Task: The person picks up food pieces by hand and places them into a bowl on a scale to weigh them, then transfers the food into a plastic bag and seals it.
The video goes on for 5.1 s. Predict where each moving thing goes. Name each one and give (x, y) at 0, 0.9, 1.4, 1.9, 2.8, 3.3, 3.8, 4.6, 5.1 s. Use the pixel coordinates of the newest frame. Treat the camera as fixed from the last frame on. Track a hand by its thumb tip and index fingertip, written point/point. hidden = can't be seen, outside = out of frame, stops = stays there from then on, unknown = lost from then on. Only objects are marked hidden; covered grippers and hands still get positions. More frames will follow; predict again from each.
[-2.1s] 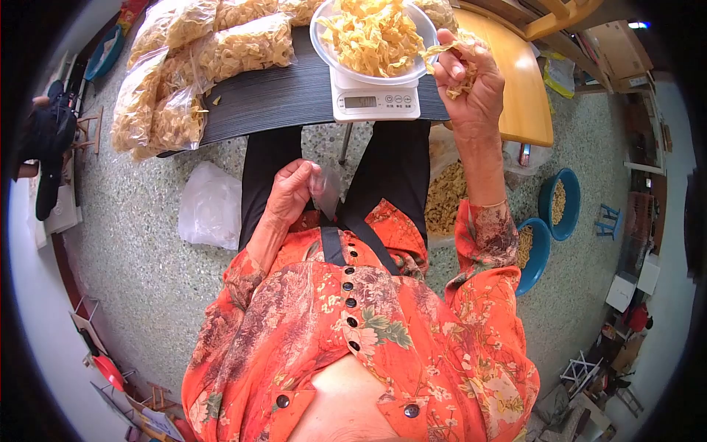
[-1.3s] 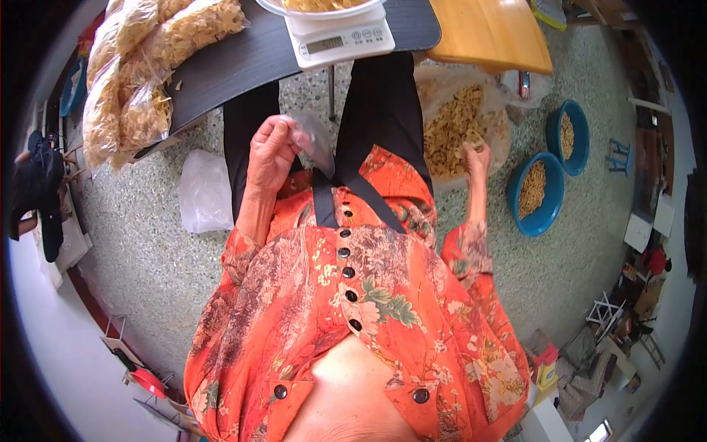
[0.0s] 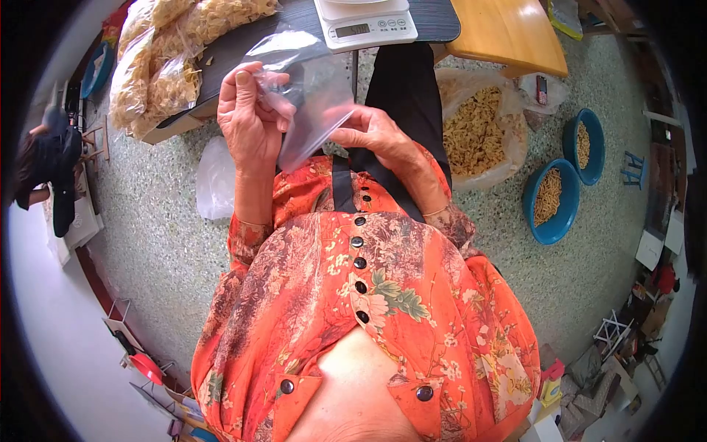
clear zip plastic bag: (306, 94) (341, 132) (344, 131) (347, 122) (350, 96) (364, 112) (354, 119) (288, 87) (226, 150)
left hand: (238, 77)/(259, 65) (320, 130)/(318, 121) (328, 120)/(325, 117) (355, 155)/(358, 139) (340, 143)/(342, 132) (348, 159)/(354, 150) (335, 153)/(343, 141) (274, 143)/(274, 119) (240, 200)/(229, 183)
right hand: (335, 131)/(325, 116) (334, 137)/(349, 138) (344, 135)/(351, 134) (354, 126)/(348, 130) (378, 98)/(380, 105) (375, 94)/(376, 89) (363, 99)/(365, 102) (304, 55)/(307, 62) (241, 71)/(212, 60)

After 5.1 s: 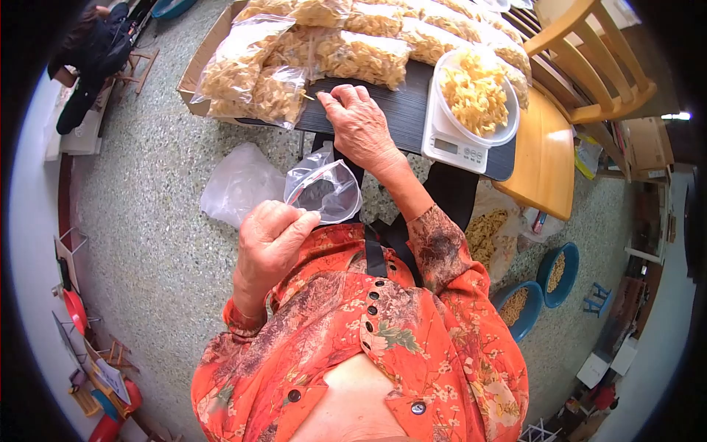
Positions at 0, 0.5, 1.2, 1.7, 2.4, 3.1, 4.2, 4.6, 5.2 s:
clear zip plastic bag: (323, 188) (322, 173) (370, 100) (429, 93) (412, 97) (395, 102) (404, 100) (408, 100) (401, 94)
small dried food scrap: hidden hidden (456, 137) (413, 98) hidden hidden hidden hidden hidden
left hand: (310, 232)/(316, 217) (312, 217)/(319, 204) (354, 146)/(364, 136) (412, 122)/(420, 119) (389, 132)/(397, 120) (381, 140)/(388, 134) unknown
right hand: (341, 119)/(325, 94) (353, 135)/(355, 117) (462, 149)/(475, 142) (473, 105)/(489, 96) (488, 125)/(486, 103) (483, 113)/(486, 106) (477, 100)/(499, 87) (460, 97)/(468, 85) (503, 83)/(505, 78)

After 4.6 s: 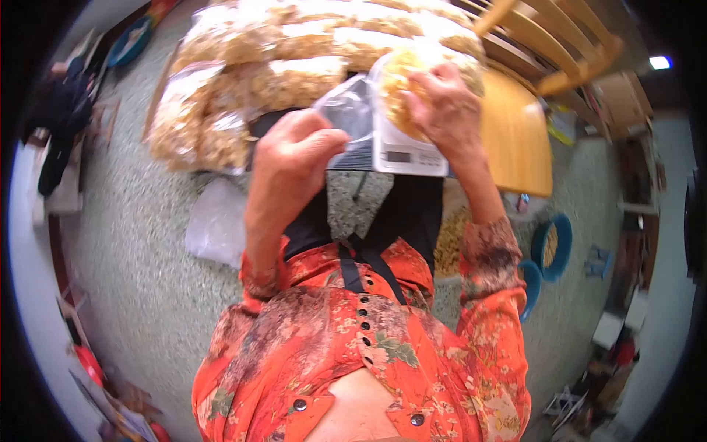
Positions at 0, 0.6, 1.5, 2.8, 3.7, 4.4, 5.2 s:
dried yellow food strip: hidden (449, 63) (360, 84) (341, 138) (343, 141) stops
long dried yellow food strip: hidden hidden hidden hidden hidden (413, 71) (387, 74)
left hand: (337, 147)/(342, 139) (332, 142)/(338, 137) (340, 134)/(341, 125) (331, 134)/(333, 126) (334, 134)/(336, 125) (332, 137)/(334, 129) (341, 135)/(342, 127)
right hand: (407, 95)/(413, 80) (449, 71)/(451, 65) (365, 102)/(370, 93) (429, 91)/(422, 70) (437, 90)/(441, 78) (425, 72)/(431, 67) (389, 76)/(397, 76)

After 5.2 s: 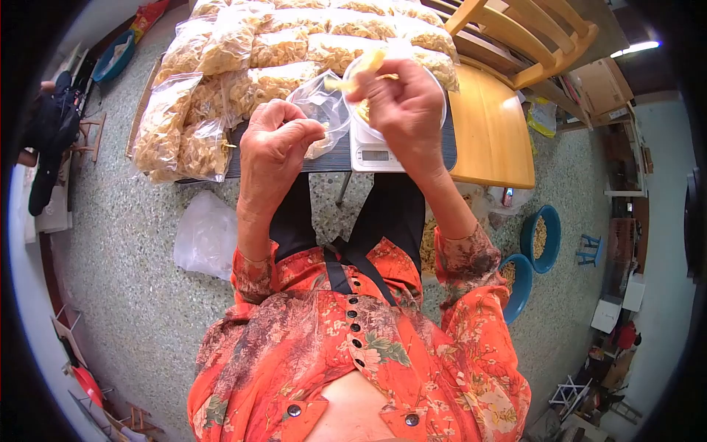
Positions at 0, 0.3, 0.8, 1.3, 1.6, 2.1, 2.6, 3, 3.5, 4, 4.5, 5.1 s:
clear zip plastic bag: (321, 112) (310, 109) (318, 116) (303, 121) (308, 121) (314, 121) (313, 114) (315, 112) (317, 113) (319, 114) (319, 113) (304, 110)
long dried yellow food strip: (358, 73) (303, 103) (308, 116) (299, 121) (313, 126) (311, 119) (322, 120) (322, 118) (326, 118) (329, 118) (332, 114) (318, 107)
crinkled dried yellow food piece: hidden hidden hidden hidden hidden hidden hidden hidden (416, 75) (444, 59) (405, 56) (309, 144)
left hand: (317, 137)/(317, 129) (305, 132)/(306, 123) (308, 144)/(311, 136) (307, 150)/(309, 143) (307, 153)/(312, 146) (305, 148)/(307, 144) (300, 138)/(303, 132) (306, 139)/(307, 130) unknown
right hand: (360, 75)/(368, 74) (399, 79)/(398, 76) (352, 123)/(347, 107) (317, 131)/(314, 114) (332, 128)/(333, 123) (336, 110)/(338, 98) (426, 95)/(426, 90) (413, 99)/(412, 81) (423, 91)/(426, 82) (449, 65)/(449, 62) (420, 62)/(418, 64) (410, 75)/(409, 71)

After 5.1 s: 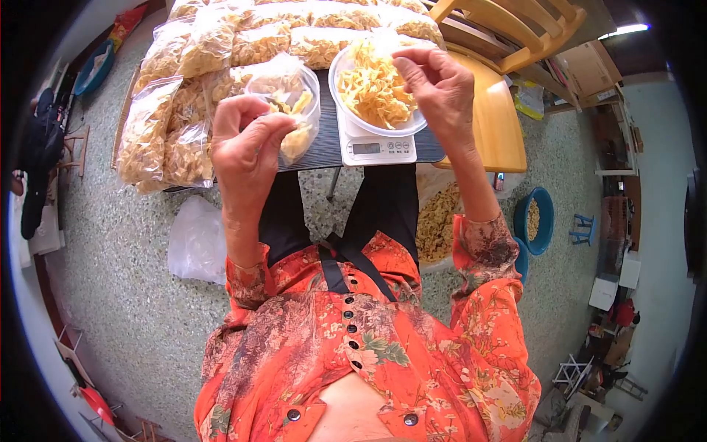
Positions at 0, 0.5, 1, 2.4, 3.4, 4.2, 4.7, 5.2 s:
clear zip plastic bag: (286, 106) (290, 107) (297, 108) (298, 107) (300, 106) (313, 105) (298, 103) (302, 104)
pinch of dried yellow food strips: hidden hidden hidden hidden (383, 82) (337, 69) (296, 107) hidden
left hand: (292, 130)/(291, 120) (290, 131)/(291, 121) (296, 131)/(297, 123) (295, 129)/(298, 119) (299, 130)/(302, 120) (312, 131)/(313, 121) (296, 130)/(298, 120) (300, 128)/(300, 121)
right hand: (396, 64)/(395, 59) (395, 104)/(400, 96) (404, 99)/(411, 95) (381, 103)/(389, 91) (387, 90)/(393, 81) (342, 70)/(343, 74) (390, 71)/(389, 66) (373, 85)/(363, 71)

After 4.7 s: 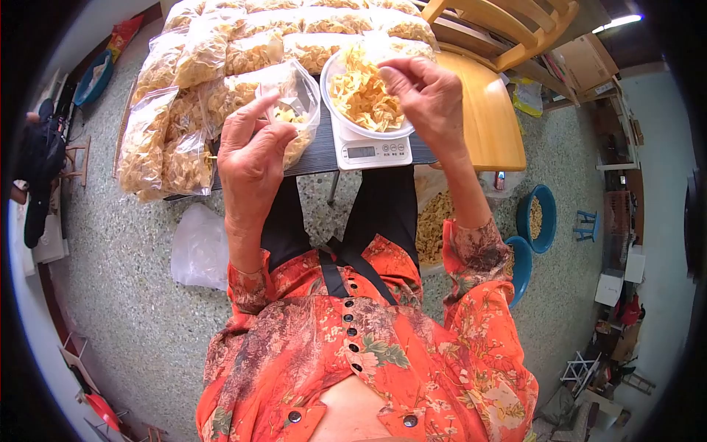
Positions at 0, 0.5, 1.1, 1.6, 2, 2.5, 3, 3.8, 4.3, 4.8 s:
pinch of dried yellow food strips: hidden (351, 76) (394, 66) (399, 57) (306, 85) (280, 110) hidden hidden hidden hidden
pinch of dried yellow food strips: hidden hidden hidden hidden hidden hidden (378, 86) (348, 66) (285, 109) hidden
left hand: (289, 137)/(291, 127) (293, 135)/(293, 128) (295, 136)/(294, 128) (293, 136)/(295, 125) (295, 136)/(297, 124) (281, 133)/(279, 122) (291, 133)/(292, 123) (306, 135)/(307, 123) (287, 131)/(286, 120) (295, 130)/(293, 121)
right hand: (380, 75)/(380, 70) (366, 89)/(355, 76) (400, 65)/(397, 64) (414, 58)/(412, 58) (329, 84)/(327, 77) (394, 94)/(394, 81) (387, 95)/(382, 80) (355, 82)/(357, 73) (357, 83)/(358, 79) (384, 103)/(392, 92)

